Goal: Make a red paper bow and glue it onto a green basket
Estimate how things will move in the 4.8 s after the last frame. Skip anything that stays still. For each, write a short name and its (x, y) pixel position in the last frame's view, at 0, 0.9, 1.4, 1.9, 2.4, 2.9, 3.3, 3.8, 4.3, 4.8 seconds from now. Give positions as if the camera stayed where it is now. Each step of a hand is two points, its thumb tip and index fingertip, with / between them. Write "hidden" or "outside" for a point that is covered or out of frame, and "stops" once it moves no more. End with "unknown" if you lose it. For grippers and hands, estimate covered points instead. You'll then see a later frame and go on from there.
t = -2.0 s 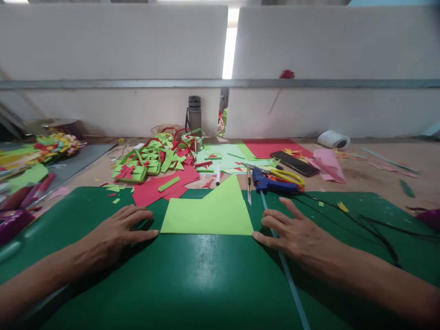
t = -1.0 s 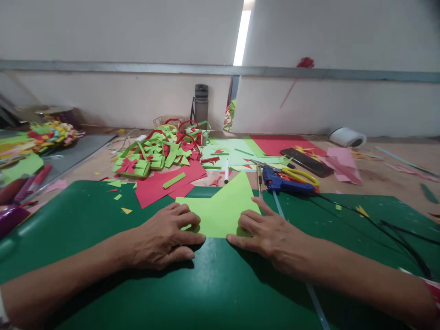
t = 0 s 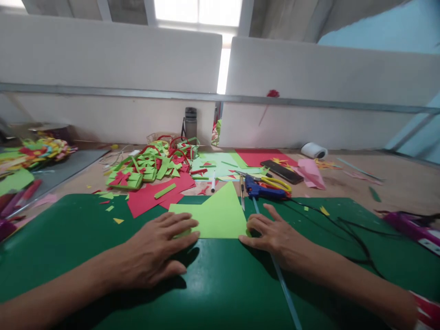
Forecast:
yellow utility knife: (242, 192) (242, 192) (242, 192) (242, 192) (242, 192) (248, 190) (244, 191) (250, 204) (255, 219) (254, 225)
left hand: (184, 274)/(198, 238) (199, 275)/(207, 242) unknown
right hand: (259, 242)/(238, 242) (240, 187)/(239, 183) (271, 199)/(259, 190) (267, 187)/(260, 183) (253, 185)/(251, 180) (249, 187)/(246, 189) (257, 195)/(242, 190) (260, 207)/(250, 204) (265, 223)/(257, 221) (262, 226)/(255, 229)

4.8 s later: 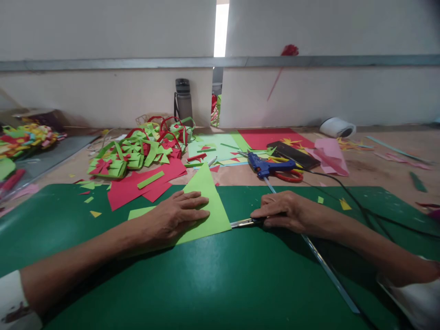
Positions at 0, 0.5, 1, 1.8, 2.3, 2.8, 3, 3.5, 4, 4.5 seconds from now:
large light green paper sheet: (196, 206) (197, 207) (197, 206) (197, 209) (204, 210) (209, 208) (212, 208) (214, 205) (215, 203) (218, 203)
yellow utility knife: (251, 222) (251, 225) (250, 224) (248, 228) (245, 233) (238, 243) (233, 248) (223, 254) (206, 262) (194, 266)
left hand: (198, 220)/(213, 215) (197, 219)/(212, 214) (199, 218)/(212, 213) (205, 218)/(216, 214) (215, 217)/(224, 214) (224, 216)/(232, 215) (228, 215)/(234, 218) (228, 217)/(232, 220) (223, 218)/(234, 214) (226, 229)/(233, 214)
right hand: (261, 224)/(252, 226) (262, 225)/(255, 232) (262, 227)/(253, 231) (259, 228)/(251, 234) (258, 233)/(250, 238) (248, 243)/(239, 248) (244, 250)/(237, 254) (233, 256)/(224, 258) (220, 263)/(214, 267) (209, 267)/(203, 274)

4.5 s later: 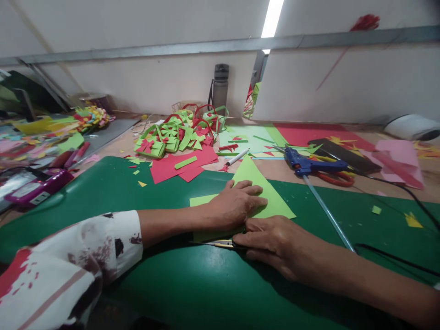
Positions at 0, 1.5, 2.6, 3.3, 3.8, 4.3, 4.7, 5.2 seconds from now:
large light green paper sheet: (249, 195) (239, 210) (238, 209) (254, 199) (248, 203) (246, 205) (250, 204) (253, 199)
yellow utility knife: (232, 244) (284, 174) (281, 174) (304, 186) stops
left hand: (260, 220)/(267, 207) (212, 213)/(213, 203) (224, 149)/(224, 138) (256, 256)/(237, 232) (228, 244)/(221, 238) (225, 240)/(222, 232) (238, 243)/(227, 225) (246, 240)/(234, 225)
right hand: (246, 249)/(237, 254) (293, 189)/(289, 173) (292, 191)/(284, 182) (282, 192)/(290, 204) (282, 201)/(279, 206) (283, 231)/(285, 237) (282, 228)/(283, 235) (279, 224)/(276, 233)

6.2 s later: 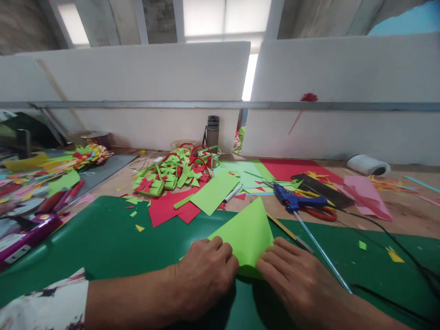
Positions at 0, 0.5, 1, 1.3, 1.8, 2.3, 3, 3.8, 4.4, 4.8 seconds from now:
large light green paper sheet: (244, 236) (263, 266) (246, 242) (243, 256) (245, 264) (246, 272) (242, 277) (234, 273) (252, 229) (244, 257)
left hand: (226, 271)/(227, 273) (222, 232)/(222, 243) (217, 215)/(212, 223) (214, 220)/(209, 223) (226, 257)/(240, 235) (251, 318)/(251, 265) (244, 318)/(244, 287) (234, 264)/(238, 269) (213, 264)/(218, 252) (188, 236)/(206, 233)
right hand: (269, 270)/(258, 276) (288, 237)/(278, 211) (276, 235)/(266, 210) (272, 241)/(265, 213) (266, 274)/(247, 257) (271, 239)/(259, 232) (268, 256)/(253, 247) (290, 313)/(271, 309) (292, 239)/(283, 241) (324, 286)/(296, 271)

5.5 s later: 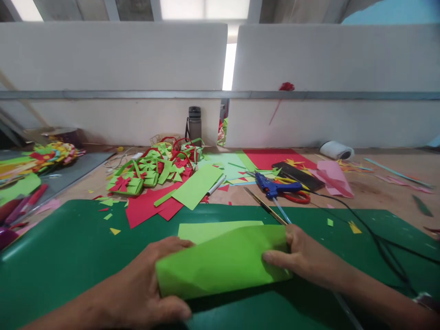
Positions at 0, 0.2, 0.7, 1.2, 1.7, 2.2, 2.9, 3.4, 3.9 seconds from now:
large light green paper sheet: (223, 259) (225, 246) (227, 249) (235, 253) (237, 251) stops
left hand: (190, 293)/(192, 264) (190, 250)/(171, 277) (183, 232)/(180, 206) (242, 287)/(237, 244) (240, 279)/(236, 241) (240, 271)/(236, 236) unknown
right hand: (262, 256)/(264, 263) (259, 243)/(258, 249) (254, 228)/(249, 206) (254, 230)/(245, 212) (248, 227)/(257, 237) (249, 224)/(258, 233) stops

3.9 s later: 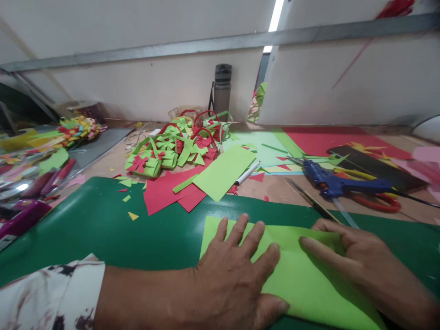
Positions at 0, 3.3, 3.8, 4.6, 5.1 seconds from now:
large light green paper sheet: (284, 270) (272, 271) stops
right hand: (301, 237)/(316, 252) (337, 267)/(345, 284) (336, 265)/(346, 285) (334, 260)/(336, 271) (321, 292)/(297, 273)

